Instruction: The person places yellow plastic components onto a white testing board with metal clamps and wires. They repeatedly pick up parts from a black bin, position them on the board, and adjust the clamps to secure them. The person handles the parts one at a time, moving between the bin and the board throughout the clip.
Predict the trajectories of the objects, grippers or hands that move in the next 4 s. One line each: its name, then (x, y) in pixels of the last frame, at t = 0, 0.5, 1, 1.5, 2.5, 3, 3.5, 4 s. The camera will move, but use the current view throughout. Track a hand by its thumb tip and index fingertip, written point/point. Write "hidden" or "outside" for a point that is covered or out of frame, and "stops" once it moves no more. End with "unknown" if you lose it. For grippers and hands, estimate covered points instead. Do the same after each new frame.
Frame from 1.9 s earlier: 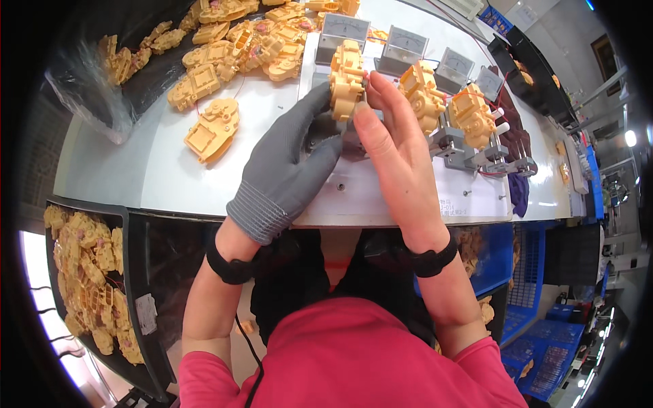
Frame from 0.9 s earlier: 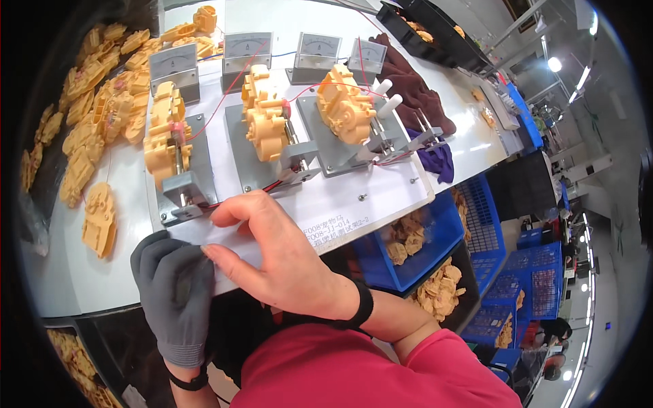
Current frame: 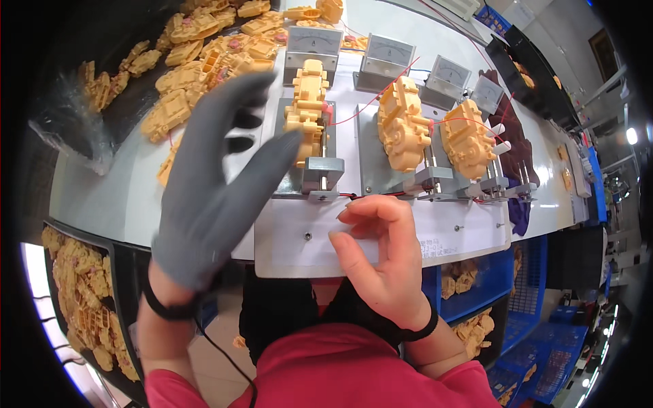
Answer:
yellow plastic gearbox: (308, 110) (310, 87) (305, 102) (305, 109) (307, 109) (302, 102) stops
left hand: (287, 145)/(266, 86) (329, 108)/(305, 55) (322, 113)/(302, 61) (312, 88)/(296, 53) (327, 112)/(296, 65) (310, 108)/(284, 63) (320, 109)/(276, 66) (225, 124)/(219, 91)
right hand: (332, 240)/(351, 208) (331, 239)/(348, 204) (328, 247)/(350, 206) (323, 251)/(346, 207) (326, 237)/(330, 220) (324, 239)/(330, 222) (321, 241)/(328, 223) (320, 242)/(326, 224)

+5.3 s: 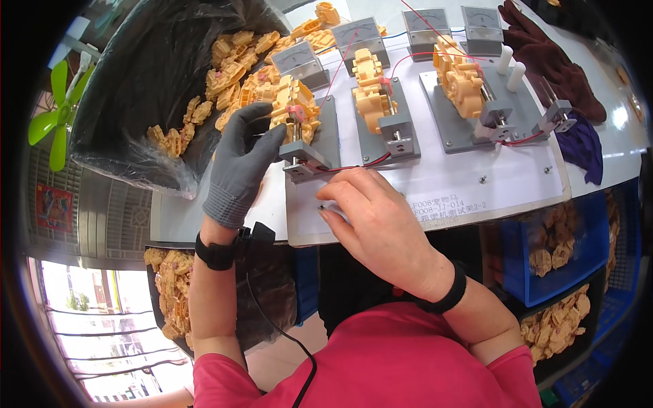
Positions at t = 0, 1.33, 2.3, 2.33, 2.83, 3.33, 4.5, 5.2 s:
left hand: (280, 126)/(268, 107) (232, 161)/(244, 153) (337, 225)/(325, 212) (336, 225)/(325, 212) (335, 222)/(326, 212) (333, 221)/(324, 211) (328, 220)/(321, 209) (328, 219)/(322, 206)
right hand: (332, 214)/(332, 197) (332, 213)/(330, 197) (420, 206)/(415, 194) (421, 206)/(417, 194) (426, 210)/(422, 194) (427, 210)/(423, 194) (420, 210)/(417, 197) (407, 214)/(403, 193)

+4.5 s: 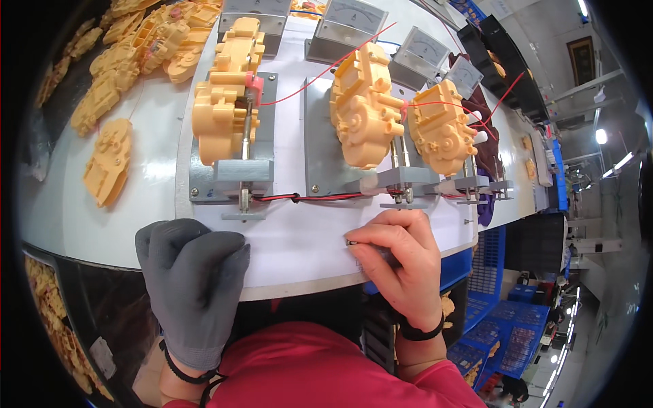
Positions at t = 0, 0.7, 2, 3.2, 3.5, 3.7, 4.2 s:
right hand: (352, 248)/(357, 237) (356, 261)/(369, 244) (266, 224)/(283, 147) (350, 243)/(357, 233) (348, 245)/(359, 234) (348, 245)/(356, 236) (338, 249)/(349, 239)

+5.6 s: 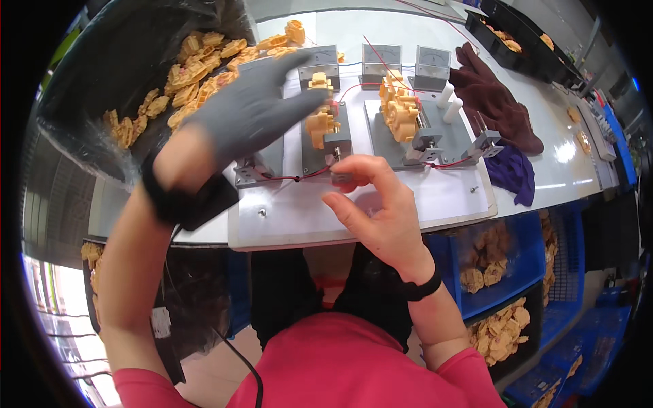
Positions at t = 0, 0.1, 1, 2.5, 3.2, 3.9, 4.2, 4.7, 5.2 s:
yellow plastic gearbox: (321, 112) (316, 127) hidden hidden hidden hidden hidden hidden hidden
yellow plastic gearbox: (399, 107) (399, 107) (399, 107) (399, 107) (399, 107) (393, 123) (398, 94) (93, 281) hidden
left hand: (316, 101)/(308, 60) (348, 116)/(326, 82) (95, 250)/(83, 242) (237, 200)/(242, 185) (236, 201)/(236, 175) (366, 135)/(396, 112) (368, 87)/(381, 77) (96, 287)/(85, 275) (183, 192)/(173, 165)
right hand: (328, 201)/(337, 164) (326, 206)/(333, 168) (414, 197)/(418, 192) (407, 200)/(412, 192) (406, 205)/(421, 190) (401, 177)/(415, 152) (411, 173)/(421, 155) (452, 157)/(455, 138) (455, 164)/(460, 143)

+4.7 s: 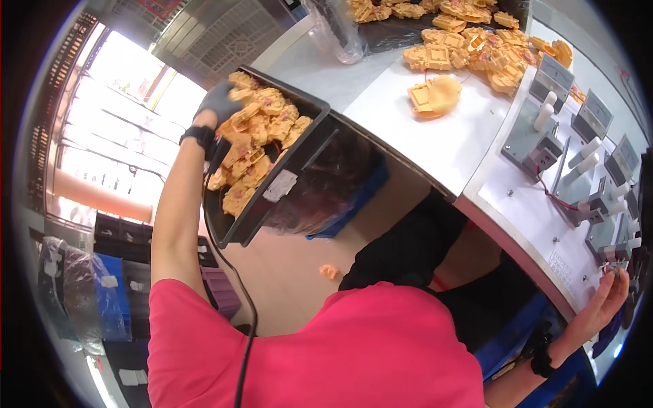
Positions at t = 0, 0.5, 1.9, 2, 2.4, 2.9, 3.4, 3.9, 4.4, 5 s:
yellow plastic gearbox: (435, 97) (435, 97) (546, 70) (550, 75) (566, 110) (562, 111) (562, 108) (560, 115) stops
yellow plastic gearbox: (428, 58) (428, 58) hidden hidden hidden hidden hidden hidden hidden (430, 76)
left hand: (240, 103)/(235, 87) (429, 100)/(433, 71) (546, 100)/(551, 42) (543, 101)/(554, 49) (549, 109)/(565, 95) (541, 107)/(570, 94) (549, 106)/(558, 84) (543, 106)/(555, 91) (516, 87)/(519, 62) (430, 100)/(432, 67)
right hand: (611, 278)/(620, 267) (609, 285)/(620, 275) (597, 272)/(615, 267) (597, 273)/(615, 267) (598, 273)/(615, 267) (601, 271)/(621, 268) (508, 183)/(531, 159) (513, 183)/(535, 166) (523, 184)/(554, 177) (514, 185)/(528, 182)

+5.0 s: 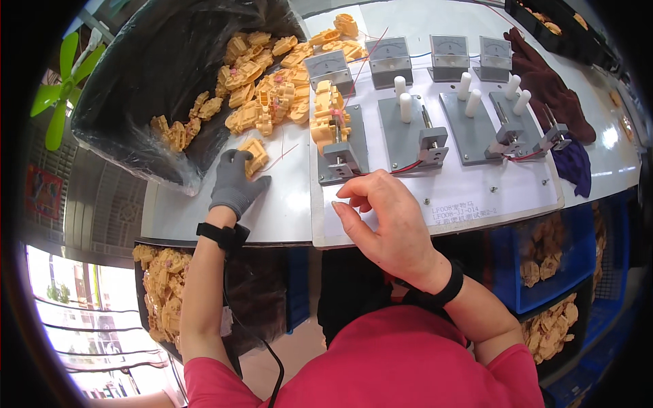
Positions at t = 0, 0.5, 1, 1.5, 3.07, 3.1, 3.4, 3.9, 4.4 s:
yellow plastic gearbox: (251, 157) (241, 181) (240, 141) (255, 111) (216, 107) (213, 110) (214, 113) (267, 148) (322, 173)
left hand: (263, 177)/(246, 149) (238, 191)/(231, 172) (199, 159)/(241, 131) (232, 136)/(249, 103) (184, 114)/(229, 79) (184, 114)/(230, 79) (195, 110)/(241, 86) (252, 166)/(241, 118) (285, 174)/(279, 93)
right hand: (340, 209)/(347, 197) (334, 218)/(340, 212) (362, 225)/(368, 216) (431, 172)/(440, 144) (427, 181)/(434, 143) (427, 181)/(434, 143) (426, 184)/(432, 145) (427, 181)/(433, 144) (421, 210)/(438, 151)

